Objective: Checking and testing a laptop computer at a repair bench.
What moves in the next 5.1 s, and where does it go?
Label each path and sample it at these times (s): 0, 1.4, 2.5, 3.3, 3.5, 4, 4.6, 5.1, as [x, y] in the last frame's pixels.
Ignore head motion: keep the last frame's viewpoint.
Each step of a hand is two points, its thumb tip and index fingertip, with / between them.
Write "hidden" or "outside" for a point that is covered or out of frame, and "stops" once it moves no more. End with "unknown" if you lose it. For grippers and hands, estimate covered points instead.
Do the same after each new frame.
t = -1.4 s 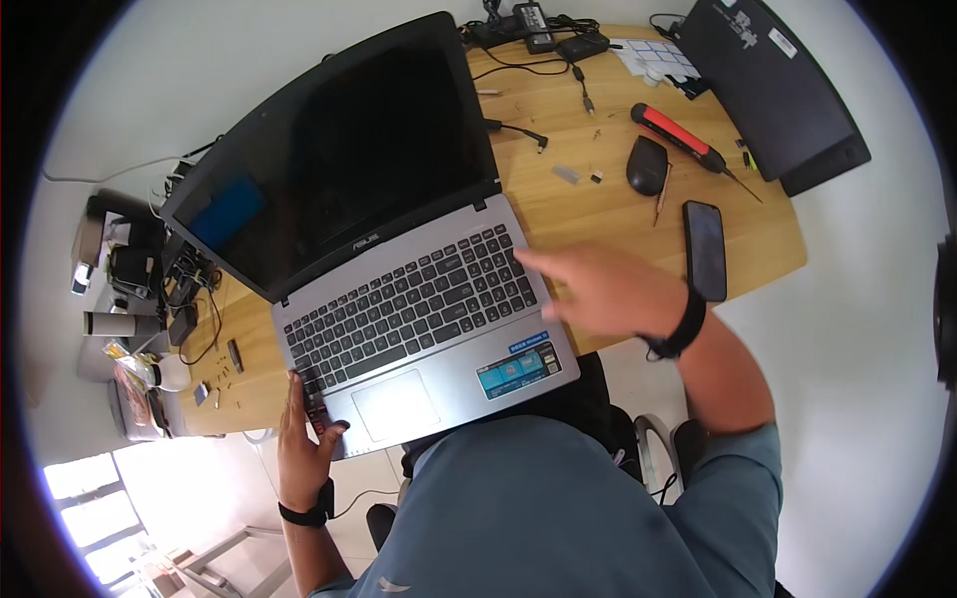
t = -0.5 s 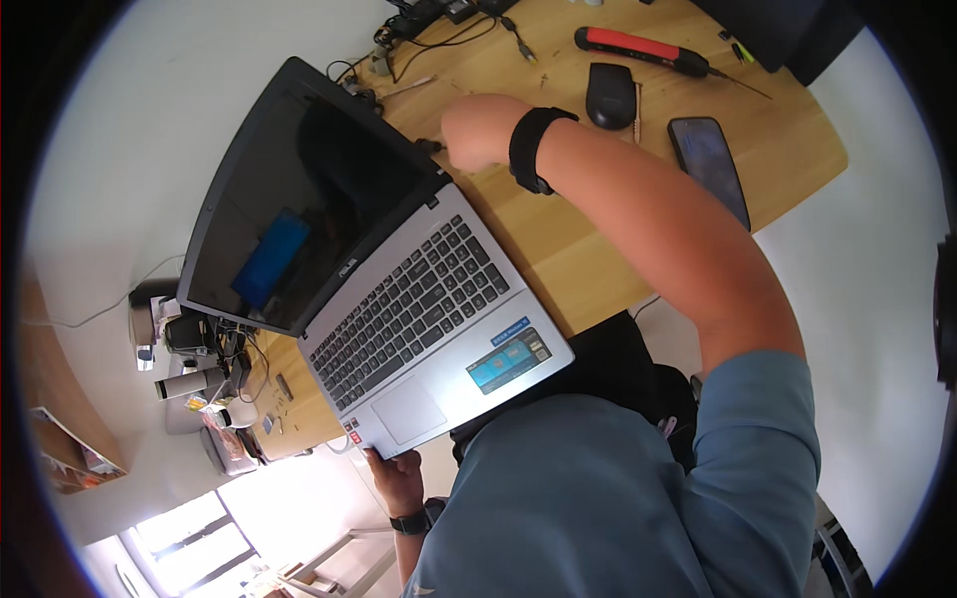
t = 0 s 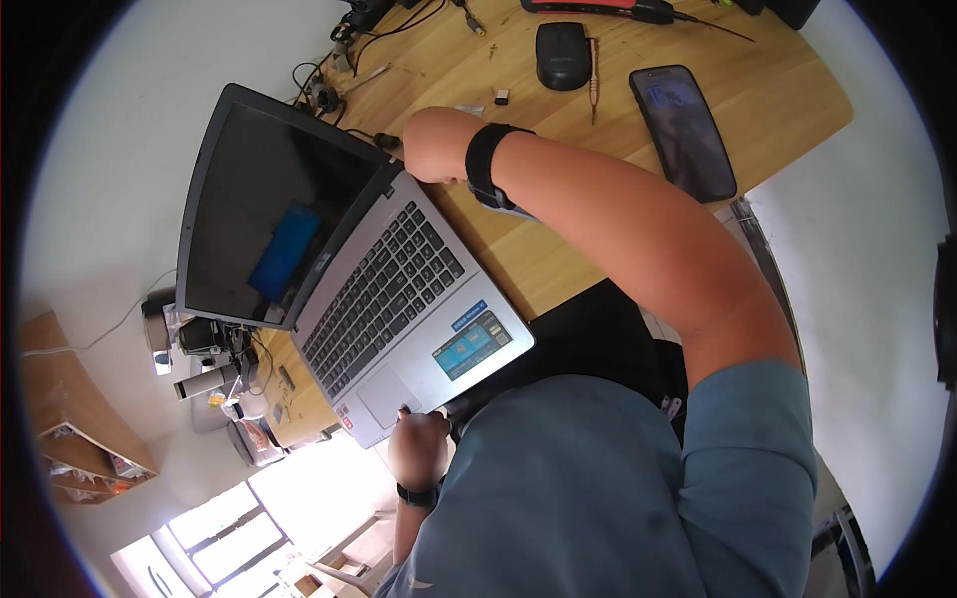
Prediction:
silver ASUS laptop: [344, 277] [363, 259] [352, 264] [361, 254] [363, 246] [354, 264] stops
black power cable with plug: [395, 144] [413, 162] stops
left hand: [395, 410]/[423, 431] [386, 424]/[406, 423] [359, 399]/[393, 412] [327, 346]/[316, 324] [325, 350]/[315, 327] [328, 378]/[331, 378] [329, 376]/[338, 396] [328, 381]/[337, 400]
right hand: [438, 171]/[437, 173] [468, 235]/[472, 202] [543, 260]/[548, 213] [543, 259]/[545, 218] [544, 260]/[543, 218] [518, 268]/[523, 240] [531, 257]/[534, 243] [533, 254]/[534, 241]

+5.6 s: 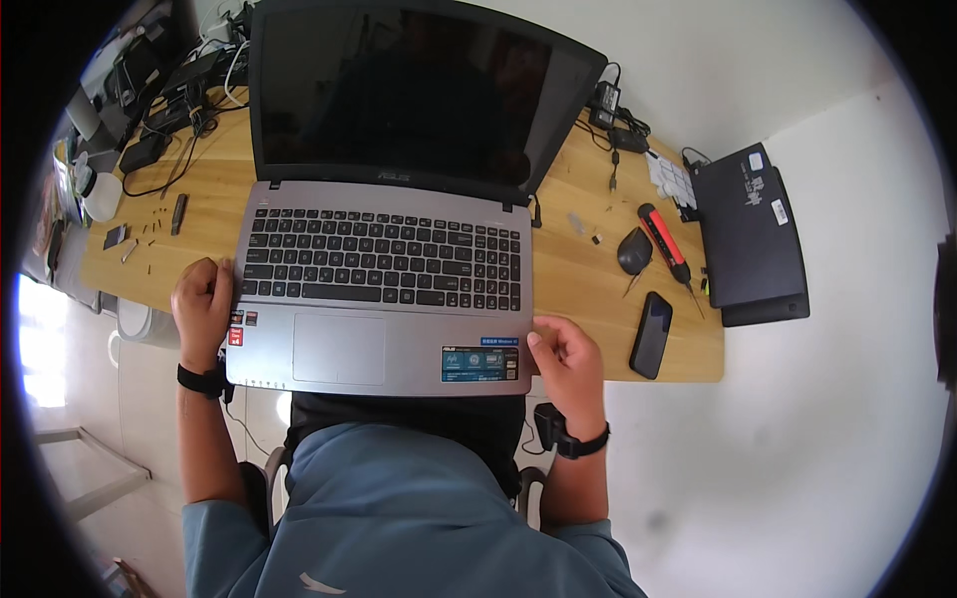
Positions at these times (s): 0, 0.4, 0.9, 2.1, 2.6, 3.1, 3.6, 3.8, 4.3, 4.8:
right hand: [536, 330]/[542, 322] [546, 194]/[553, 197] [539, 198]/[549, 205] [545, 201]/[550, 210] [554, 194]/[554, 196] [577, 199]/[576, 203] [479, 403]/[478, 401] [404, 429]/[395, 429] [376, 461]/[398, 453] [404, 466]/[425, 459]

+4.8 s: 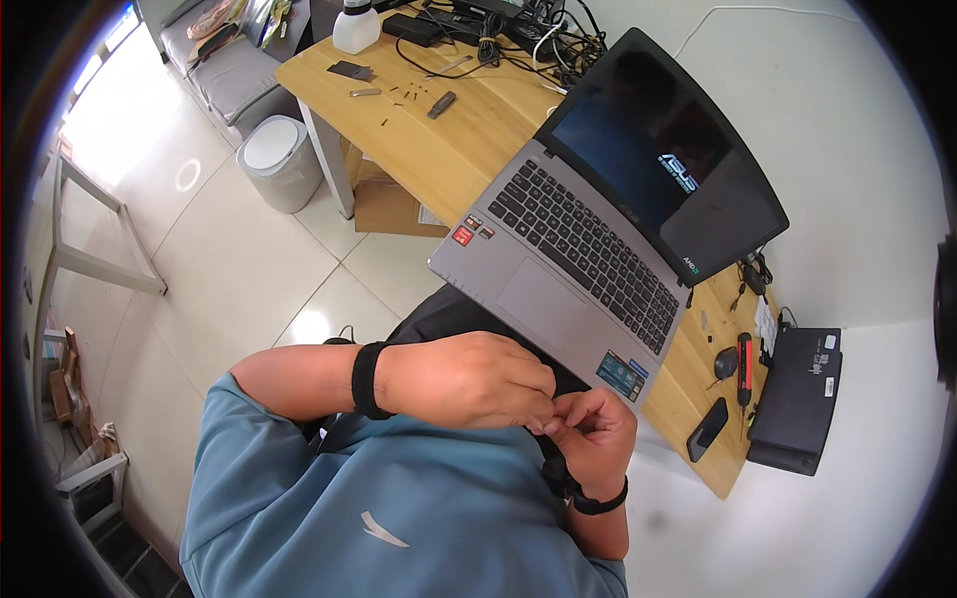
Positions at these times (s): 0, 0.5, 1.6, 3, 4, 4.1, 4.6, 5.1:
left hand: [530, 424]/[545, 411] [382, 249]/[377, 258] [353, 259]/[355, 256] [428, 184]/[435, 173] [439, 187]/[442, 176] [432, 184]/[435, 172] [412, 178]/[419, 162] [413, 179]/[421, 163]
right hand: [544, 419]/[568, 420] [621, 415]/[633, 414] [669, 382]/[666, 388] [645, 376]/[641, 408] [642, 383]/[643, 411] [643, 378]/[643, 408] [638, 372]/[636, 402] [705, 350]/[715, 345]

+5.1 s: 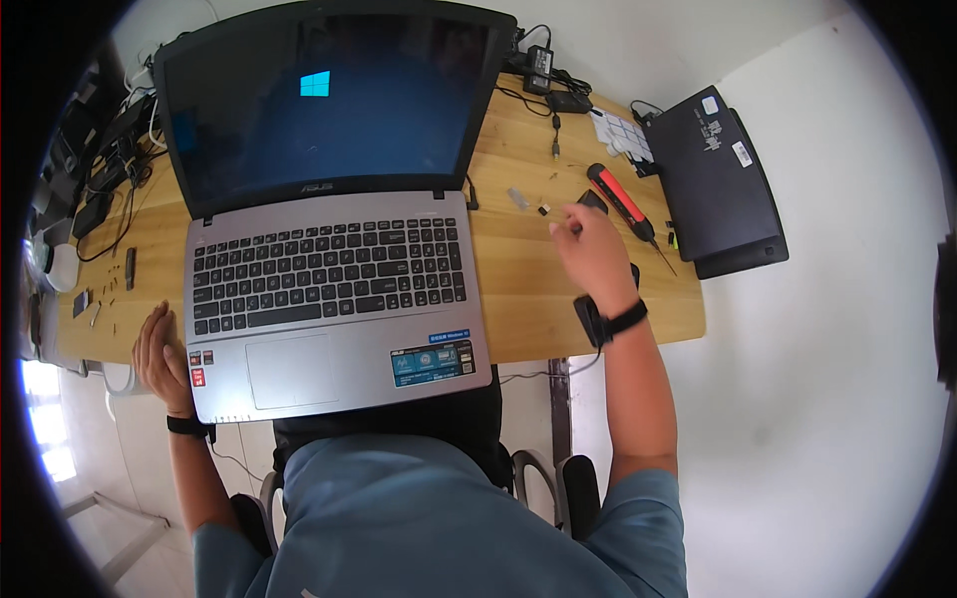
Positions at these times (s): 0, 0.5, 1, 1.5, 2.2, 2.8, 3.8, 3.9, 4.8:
small USB receiver: [543, 209] [529, 228] [475, 314] [485, 337] [491, 347] [492, 338] stops
black wireless mouse: [592, 205] [592, 205] [592, 205] [592, 205] [592, 205] [592, 203] [610, 182] [597, 199] [537, 281]
left hand: [163, 340]/[165, 312] [157, 343]/[159, 311] [147, 344]/[144, 305] [153, 337]/[151, 302] [159, 338]/[157, 309] [169, 332]/[168, 308] [184, 330]/[182, 309] [182, 336]/[180, 316] [174, 337]/[174, 319]
right hand: [552, 225]/[563, 210] [535, 226]/[537, 231] [484, 305]/[478, 305] [483, 337]/[481, 336] [485, 340]/[490, 334] [573, 198]/[605, 190] [596, 190]/[614, 174] [582, 211]/[601, 189] [531, 284]/[537, 255]

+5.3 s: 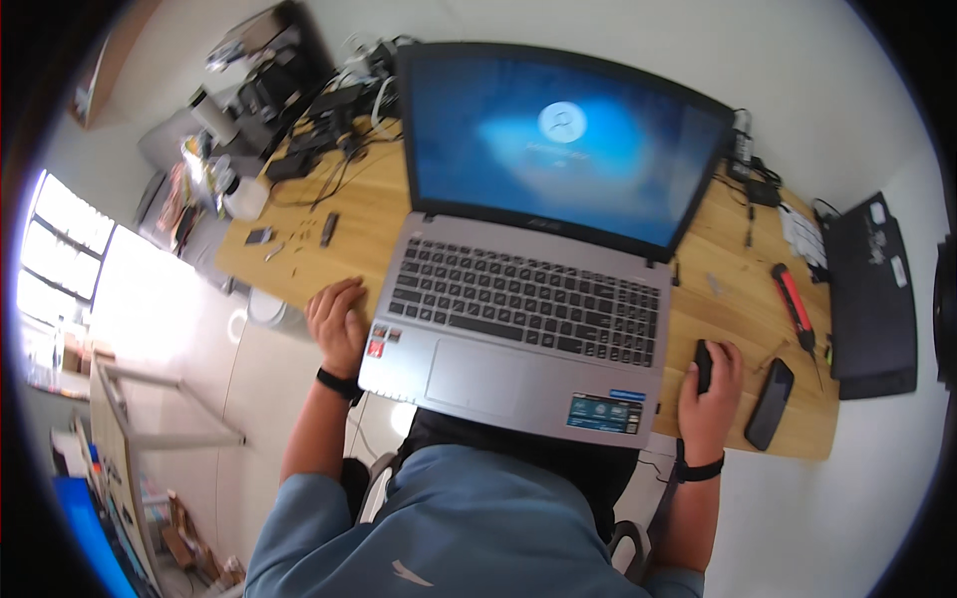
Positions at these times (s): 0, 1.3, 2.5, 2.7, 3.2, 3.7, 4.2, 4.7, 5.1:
black wireless mouse: [704, 366] [707, 361] [706, 363] [706, 363] [715, 369] [723, 368] [726, 364] [723, 363] [713, 365]

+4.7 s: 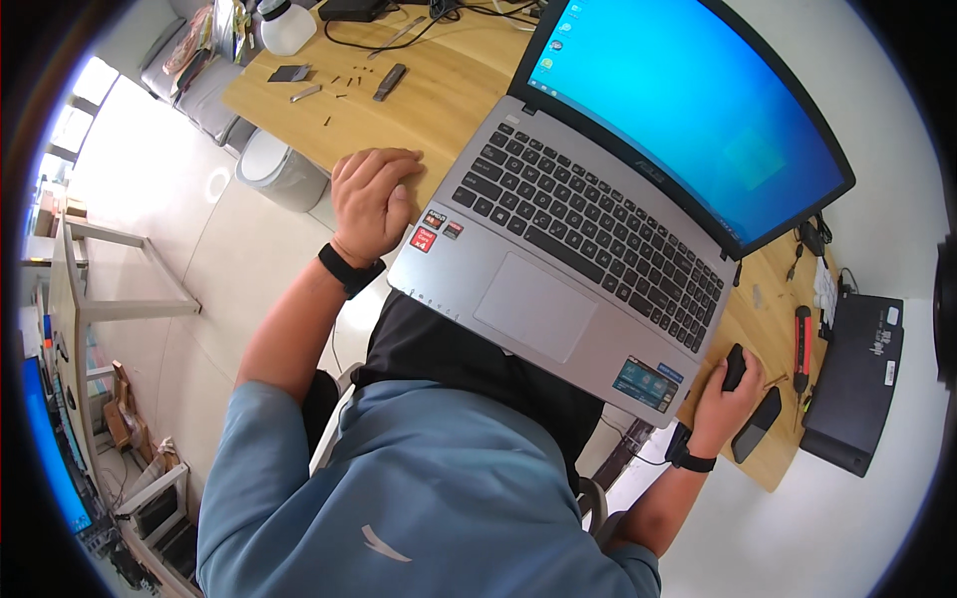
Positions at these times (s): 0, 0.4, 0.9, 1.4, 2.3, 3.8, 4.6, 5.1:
left hand: [404, 183]/[415, 169] [398, 185]/[407, 169] [398, 185]/[407, 169] [399, 186]/[405, 168] [398, 185]/[406, 169] [389, 180]/[397, 164] [385, 179]/[394, 164] unknown

